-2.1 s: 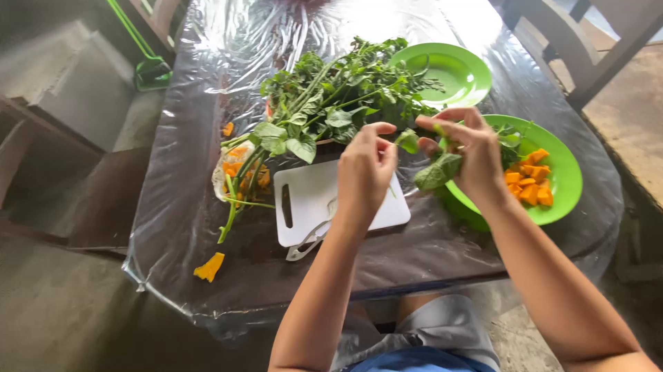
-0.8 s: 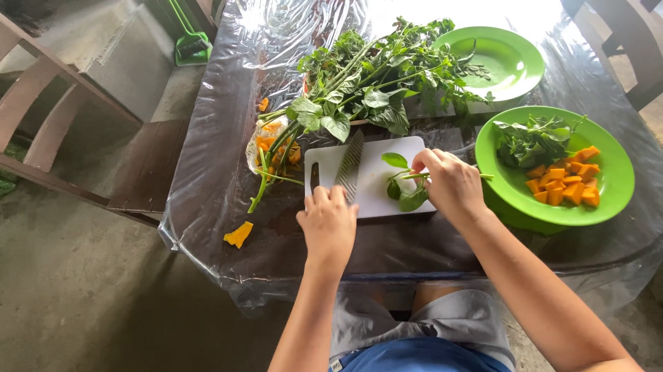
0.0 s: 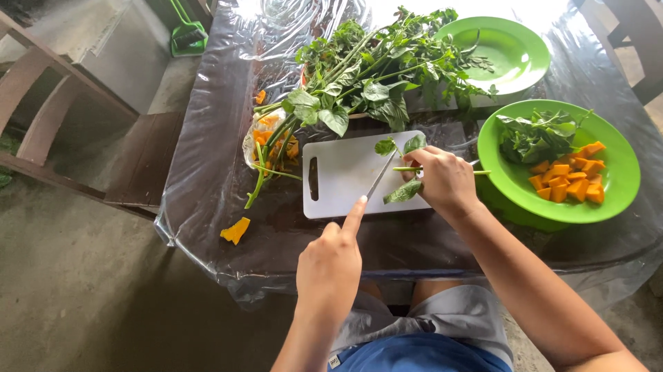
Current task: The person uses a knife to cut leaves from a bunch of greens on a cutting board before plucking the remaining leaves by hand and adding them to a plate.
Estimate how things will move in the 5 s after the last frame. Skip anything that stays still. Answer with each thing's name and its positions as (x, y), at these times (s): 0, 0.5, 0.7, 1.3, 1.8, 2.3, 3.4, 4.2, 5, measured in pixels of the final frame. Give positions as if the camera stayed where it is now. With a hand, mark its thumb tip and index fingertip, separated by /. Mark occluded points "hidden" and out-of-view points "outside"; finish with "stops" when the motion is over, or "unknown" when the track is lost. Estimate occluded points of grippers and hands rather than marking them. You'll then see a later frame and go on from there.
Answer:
steel kitchen knife: (377, 183) (399, 174) (400, 167) (352, 211) (325, 182) (335, 176) (267, 191) (337, 212) (392, 165)
leafy green sprig: (407, 169) (408, 173) (408, 171) (405, 171) (388, 154) (544, 144) (382, 159) (383, 168) (396, 164)
left hand: (348, 239)/(359, 197) (367, 216)/(379, 181) (366, 213)/(379, 178) (315, 231)/(337, 198) (308, 218)/(319, 185) (338, 197)/(328, 176) (268, 215)/(267, 222) (299, 264)/(306, 225) (365, 219)/(375, 177)
right hand: (402, 174)/(406, 162) (407, 174)/(404, 164) (413, 173)/(403, 163) (407, 168)/(405, 165) (388, 150)/(391, 144) (556, 130)/(559, 97) (402, 161)/(397, 144) (404, 172)/(404, 165) (398, 172)/(397, 163)

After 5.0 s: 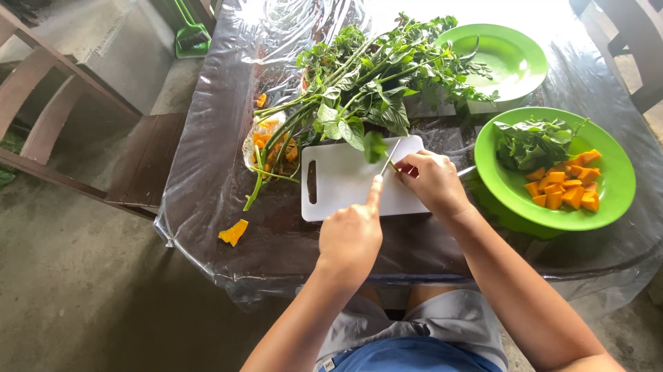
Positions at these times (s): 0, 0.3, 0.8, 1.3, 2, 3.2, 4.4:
steel kitchen knife: (386, 164) (385, 163) (334, 168) (407, 134) (359, 117) (368, 179) (367, 185)
leafy green sprig: (395, 166) (410, 158) (405, 180) (401, 178) (237, 169) stops
leafy green sprig: hidden hidden hidden hidden hidden (378, 92) (367, 112)
left hand: (363, 220)/(374, 178) (356, 216)/(368, 175) (329, 209)/(321, 195) (384, 177)/(375, 167) (373, 158)/(351, 165) (358, 197)/(349, 185) (351, 135)/(344, 125)
right hand: (397, 174)/(397, 165) (411, 166)/(411, 157) (406, 154)/(401, 146) (423, 156)/(419, 147) (451, 144)/(459, 135) (400, 80)/(388, 79) (410, 87)/(412, 81)

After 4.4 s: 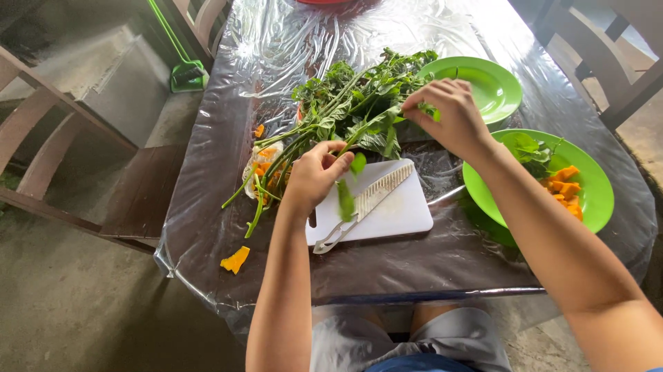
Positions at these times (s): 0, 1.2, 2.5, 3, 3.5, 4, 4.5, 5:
leafy green sprig: (365, 134) (377, 172) (445, 171) (465, 178) (449, 175) (455, 167) (465, 161) (443, 153)
left hand: (351, 156)/(343, 147) (353, 191)/(346, 188) (439, 181)/(433, 174) (460, 187)/(455, 182) (450, 180)/(444, 176) (447, 174)/(445, 177) (457, 157)/(451, 168) (438, 153)/(437, 156)
right hand: (403, 110)/(405, 105) (433, 151)/(430, 146) (497, 159)/(492, 151) (524, 140)/(516, 143) (459, 180)/(454, 168) (463, 178)/(459, 173) (472, 158)/(473, 152) (519, 135)/(519, 131)

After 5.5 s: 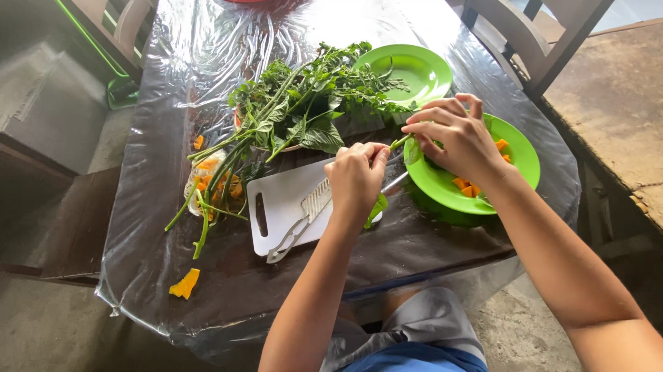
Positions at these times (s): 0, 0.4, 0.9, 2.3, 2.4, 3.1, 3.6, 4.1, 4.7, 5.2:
steel kitchen knife: (313, 204) (313, 204) (313, 204) (303, 202) (310, 209) (265, 207) (323, 211) (324, 206) (290, 191) (320, 179)
leafy green sprig: (392, 148) (392, 149) (346, 177) (326, 201) (323, 200) (325, 202) (321, 207) (325, 203) (364, 212) (364, 212)
left hand: (387, 152)/(385, 151) (387, 153)/(386, 153) (357, 174)/(354, 173) (287, 259)/(285, 220) (292, 266)/(295, 221) (268, 268)/(256, 221) (311, 282)/(314, 235) (320, 274)/(316, 229) (284, 243)/(274, 210) (309, 220)/(304, 191)
right hand: (416, 138)/(407, 131) (421, 135)/(414, 132) (357, 159)/(351, 155) (343, 202)/(336, 192) (342, 200)/(336, 190) (339, 204)/(341, 191) (344, 203)/(340, 197) (343, 199)/(341, 194) (319, 182)/(323, 179) (463, 124)/(471, 115)

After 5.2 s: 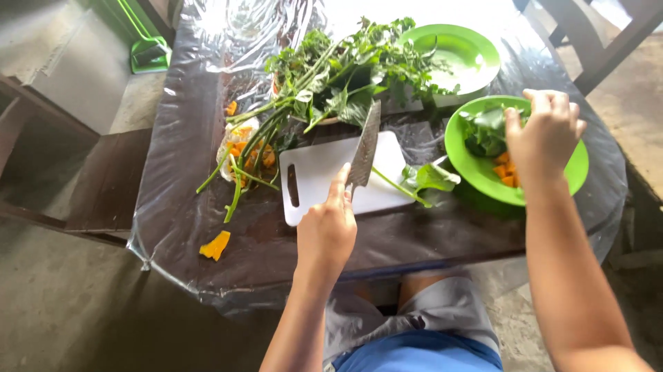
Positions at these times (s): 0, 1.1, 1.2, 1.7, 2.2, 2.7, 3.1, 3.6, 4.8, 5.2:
steel kitchen knife: (363, 154) (360, 196) (362, 199) (366, 197) (364, 190) (374, 184) (367, 183) (358, 186) (396, 127) (365, 141)
leafy green sprig: (412, 184) (372, 182) (376, 181) (374, 184) (379, 185) (389, 185) (383, 183) (379, 185) (392, 181) (392, 181)
left hand: (347, 194)/(344, 165) (331, 251)/(339, 215) (330, 252)/(341, 217) (331, 253)/(348, 211) (332, 259)/(346, 207) (339, 242)/(356, 201) (338, 247)/(350, 204) (332, 240)/(342, 200) (381, 167)/(373, 147) (347, 181)/(346, 164)
right hand: (511, 113)/(521, 105) (391, 174)/(393, 165) (394, 173)/(395, 162) (383, 175)/(384, 169) (374, 185)/(391, 158) (378, 189)/(397, 141) (372, 193)/(385, 149) (378, 187)/(385, 146) (513, 99)/(521, 88) (390, 175)/(401, 168)

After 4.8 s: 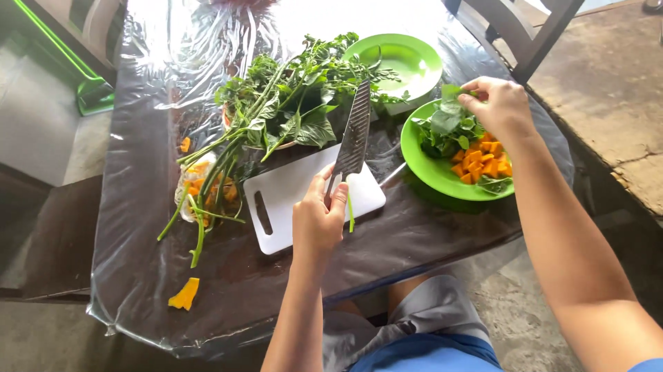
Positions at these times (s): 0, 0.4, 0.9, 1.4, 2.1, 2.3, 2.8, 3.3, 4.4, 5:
steel kitchen knife: (352, 141) (324, 159) (330, 193) (306, 187) (223, 197) (298, 201) (327, 194) stops
leafy green sprig: (350, 208) (350, 208) (333, 189) (324, 198) (208, 225) stops
leafy green sprig: hidden hidden hidden hidden hidden hidden (308, 99) (302, 87) (341, 150) (376, 134)
left hand: (344, 183)/(333, 164) (313, 202)/(309, 184) (318, 259)/(323, 215) (301, 240)/(291, 215) (238, 253)/(223, 233) (297, 238)/(290, 220) (299, 226)/(289, 213) (293, 112)/(271, 93) (328, 172)/(326, 156) (369, 147)/(367, 133)
right hand: (461, 96)/(467, 84) (357, 187)/(366, 178) (340, 192)/(346, 186) (336, 198)/(334, 191) (275, 155)/(264, 153) (312, 94)/(308, 90) (305, 100)/(304, 99) (320, 73)/(321, 68) (376, 119)/(368, 113) (413, 113)/(409, 109)

